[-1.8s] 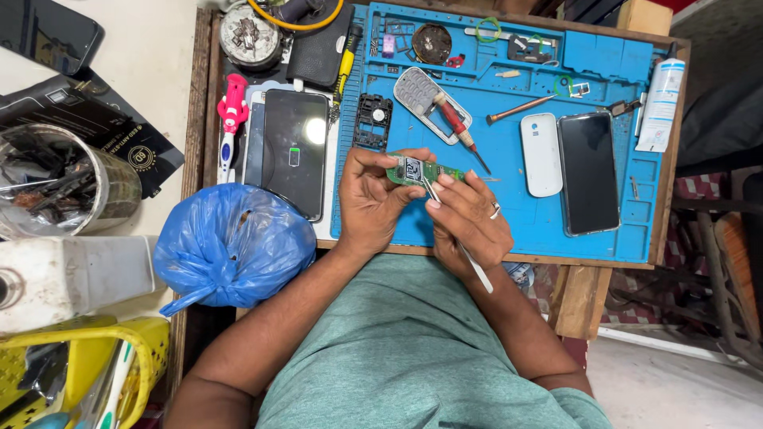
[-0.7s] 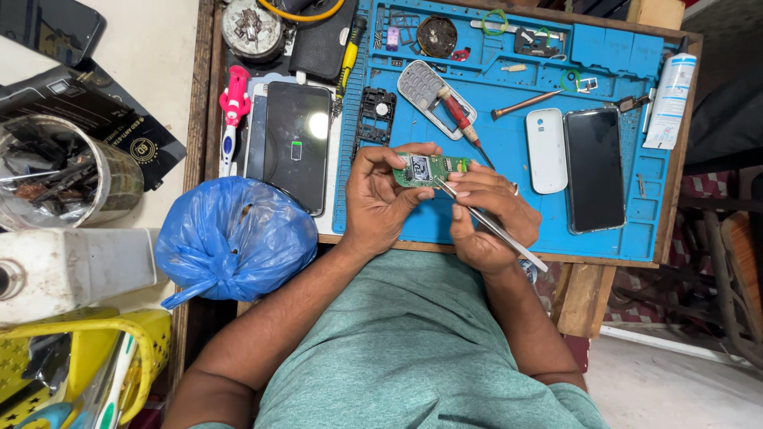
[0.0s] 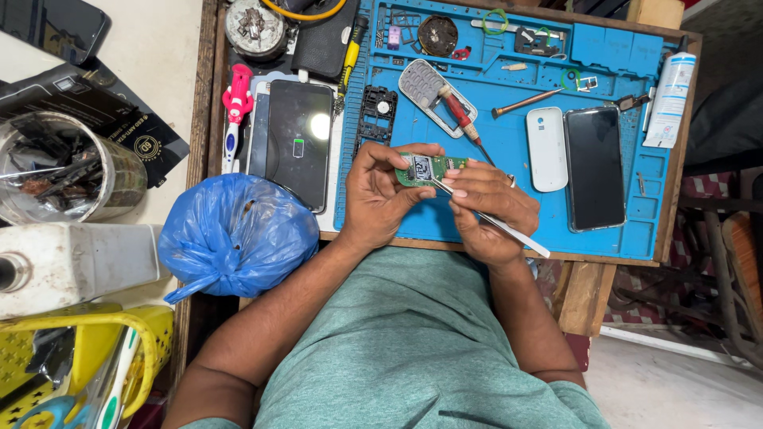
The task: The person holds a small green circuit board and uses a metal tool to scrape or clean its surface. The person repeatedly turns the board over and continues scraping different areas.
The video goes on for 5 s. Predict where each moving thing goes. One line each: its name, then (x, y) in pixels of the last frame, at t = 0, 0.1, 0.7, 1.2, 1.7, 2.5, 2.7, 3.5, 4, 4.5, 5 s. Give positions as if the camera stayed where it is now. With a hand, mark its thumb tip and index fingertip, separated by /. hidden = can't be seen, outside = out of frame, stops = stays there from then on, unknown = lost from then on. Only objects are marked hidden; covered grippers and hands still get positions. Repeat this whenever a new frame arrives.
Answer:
small green circuit board: (434, 170) (433, 170) (433, 169) (434, 159) (436, 163) (442, 169) (443, 172) (450, 169) (475, 155) (446, 157) (427, 153)
metal tweezers: (491, 218) (488, 221) (465, 232) (482, 216) (484, 211) (468, 229) (463, 234) (521, 211) (524, 206) (495, 198) hidden
left hand: (428, 188)/(404, 163) (428, 188)/(403, 162) (425, 184)/(401, 161) (427, 184)/(405, 160) (428, 185)/(413, 155) (428, 188)/(413, 168) (427, 188)/(412, 170) (428, 198)/(425, 193) (416, 194)/(438, 156) (445, 197)/(438, 134) (433, 189)/(421, 132)
right hand: (451, 201)/(457, 197) (447, 202)/(454, 198) (439, 196)/(438, 200) (440, 193)/(449, 189) (444, 194)/(453, 190) (444, 193)/(439, 195) (442, 195)/(437, 199) (501, 182)/(504, 167) (480, 162)/(509, 163) (460, 177)/(483, 171) (660, 181)/(675, 182)

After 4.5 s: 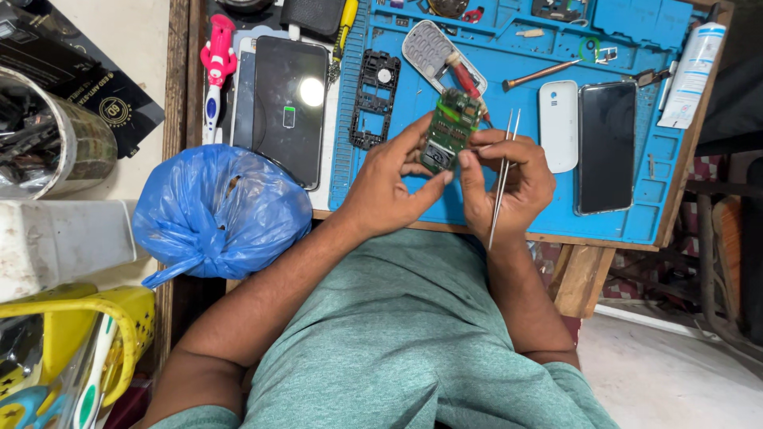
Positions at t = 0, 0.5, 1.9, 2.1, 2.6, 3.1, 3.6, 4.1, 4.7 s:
small green circuit board: (449, 132) (428, 127) (429, 121) (421, 121) (428, 124) (429, 124) (432, 127) (435, 124) (442, 137)
metal tweezers: (502, 179) hidden (511, 200) (465, 187) (467, 191) (459, 193) (458, 197) (454, 202) (465, 201)
left hand: (447, 177)/(442, 106) (433, 168)/(422, 103) (438, 165)/(426, 109) (425, 163)/(418, 102) (427, 166)/(417, 106) (428, 166)/(419, 103) (428, 165)/(422, 102) (430, 168)/(420, 96) (429, 166)/(425, 103)
right hand: (464, 155)/(490, 149) (678, 165)/(693, 167) (489, 161)/(488, 140) (437, 164)/(445, 139) (439, 160)/(454, 130) (437, 159)/(449, 135) (436, 160)/(448, 144) (436, 159)/(449, 145) (437, 162)/(451, 157)

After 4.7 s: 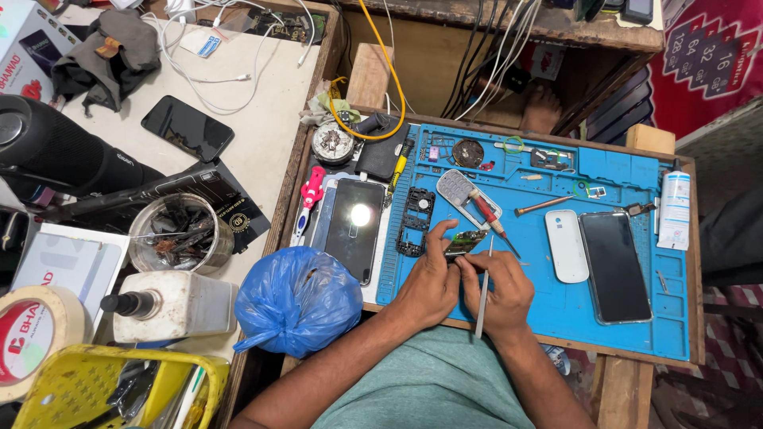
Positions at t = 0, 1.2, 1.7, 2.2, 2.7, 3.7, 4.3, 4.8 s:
small green circuit board: (464, 243) (475, 242) (475, 250) (487, 250) (486, 255) (479, 251) (479, 256) (478, 262)
metal tweezers: (484, 290) (540, 283) (540, 278) (555, 276) (551, 277) (550, 295) (549, 295) (537, 290)
left hand: (456, 265)/(451, 221) (464, 264)/(467, 226) (464, 265)/(468, 229) (474, 276)/(473, 234) (478, 281)/(476, 239) (470, 270)/(468, 238) (473, 282)/(473, 243) (476, 286)/(473, 248)
right hand: (461, 260)/(470, 256) (525, 253)/(528, 236) (512, 245)/(515, 231) (528, 241)/(528, 230) (525, 244)/(525, 233) (530, 266)/(537, 255) (515, 268)/(540, 259) (493, 272)/(523, 273)

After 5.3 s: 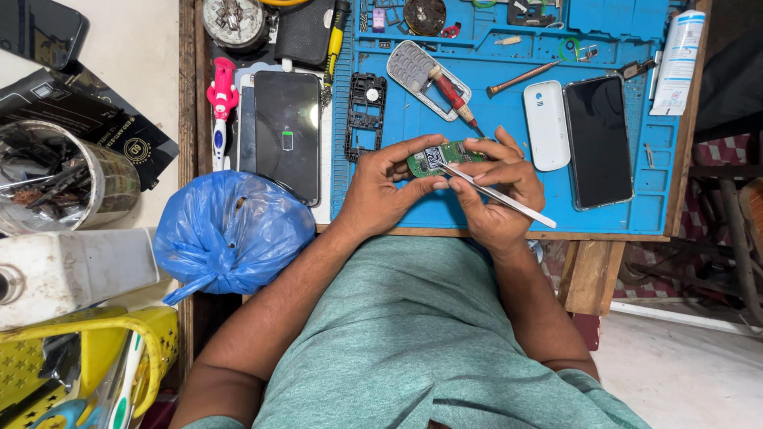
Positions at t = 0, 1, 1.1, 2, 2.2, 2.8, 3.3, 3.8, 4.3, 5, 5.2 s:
small green circuit board: (448, 157) (447, 159) (448, 157) (456, 149) (455, 148) (458, 144) (457, 137) (451, 136) (447, 154) (450, 158) (452, 161)
metal tweezers: (496, 195) (482, 210) (478, 214) (491, 210) (492, 211) (471, 217) (465, 218) (525, 200) (492, 202) (495, 209) (496, 212)
left hand: (444, 186)/(441, 140) (437, 180)/(441, 147) (438, 181)/(441, 146) (438, 187)/(439, 133) (436, 188)/(437, 136) (437, 183)/(438, 137) (436, 186)/(433, 137) (430, 178)/(429, 127) (421, 176)/(423, 125) (422, 178)/(425, 129) (421, 182)/(427, 132)
right hand: (451, 182)/(483, 177) (443, 200)/(468, 191) (440, 199)/(467, 194) (451, 198)/(481, 187) (452, 201)/(480, 191) (434, 198)/(463, 197) (434, 198)/(461, 195) (492, 183)/(532, 172) (461, 181)/(480, 174) (458, 180)/(478, 180) (460, 183)/(478, 184)

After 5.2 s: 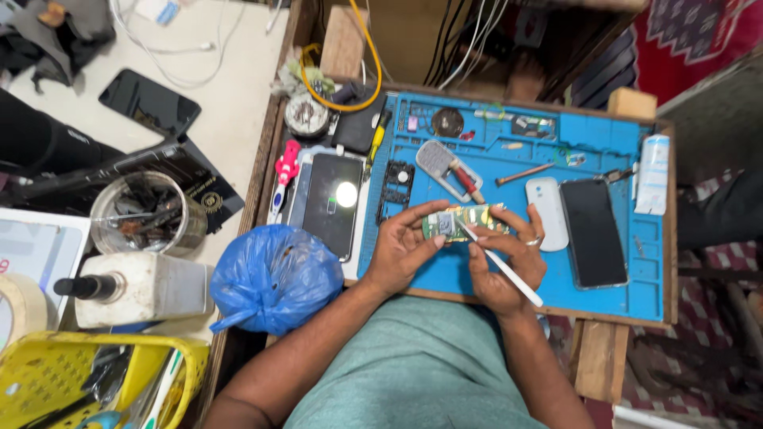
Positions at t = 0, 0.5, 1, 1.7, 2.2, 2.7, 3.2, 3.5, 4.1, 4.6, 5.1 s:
small green circuit board: (465, 223) (457, 232) (460, 229) (453, 244) (451, 237) (455, 241) (451, 240) (446, 236) (447, 227) (449, 229) (448, 234)
metal tweezers: (500, 262) (539, 265) (513, 248) (490, 239) (484, 240) (483, 240) (482, 239) (479, 236) (480, 238) (490, 242) (498, 239)
left hand: (441, 239)/(446, 202) (447, 255)/(442, 210) (451, 238)/(449, 203) (445, 251)/(453, 217) (445, 238)/(444, 212) (445, 234)/(439, 221) (442, 234)/(436, 223) (442, 240)/(436, 214) (432, 231)/(436, 191) (433, 225)/(440, 190) (446, 239)/(441, 190)
right hand: (471, 238)/(485, 239) (518, 235)/(511, 218) (465, 261)/(498, 234) (448, 256)/(465, 228) (442, 248)/(464, 224) (443, 251)/(464, 223) (440, 251)/(460, 224) (443, 247)/(460, 220) (436, 245)/(460, 217) (467, 232)/(466, 227) (485, 228)/(475, 215)

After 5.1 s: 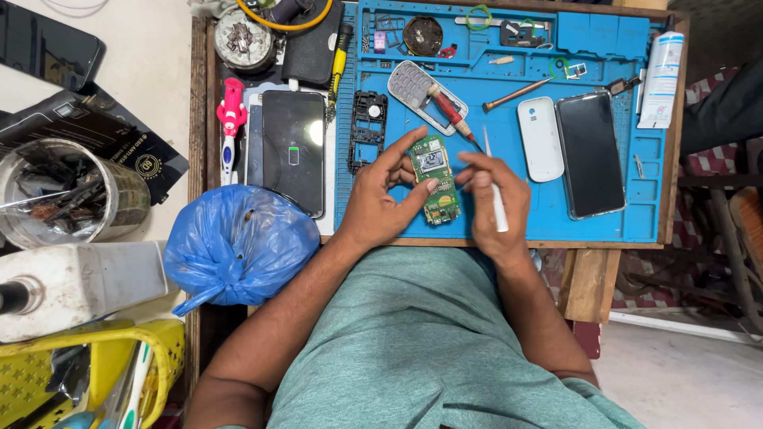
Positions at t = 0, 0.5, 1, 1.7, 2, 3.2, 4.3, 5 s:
small green circuit board: (435, 180) (431, 179) (436, 173) (438, 171) (433, 174) (421, 169) stops
metal tweezers: (494, 181) (507, 194) (500, 198) (496, 195) (492, 195) (452, 225) (441, 224) (441, 227)
left hand: (433, 186)/(424, 127) (424, 182)/(414, 128) (432, 182)/(409, 133) (430, 183)/(412, 130) (428, 185)/(413, 131) (424, 186)/(413, 142) (423, 190)/(413, 156) (423, 190)/(410, 154)
right hand: (478, 171)/(466, 154) (481, 179)/(480, 158) (471, 176)/(472, 165) (461, 196)/(469, 179) (456, 202)/(464, 180) (426, 211)/(433, 198) (407, 214)/(414, 201) (414, 224)/(417, 210)

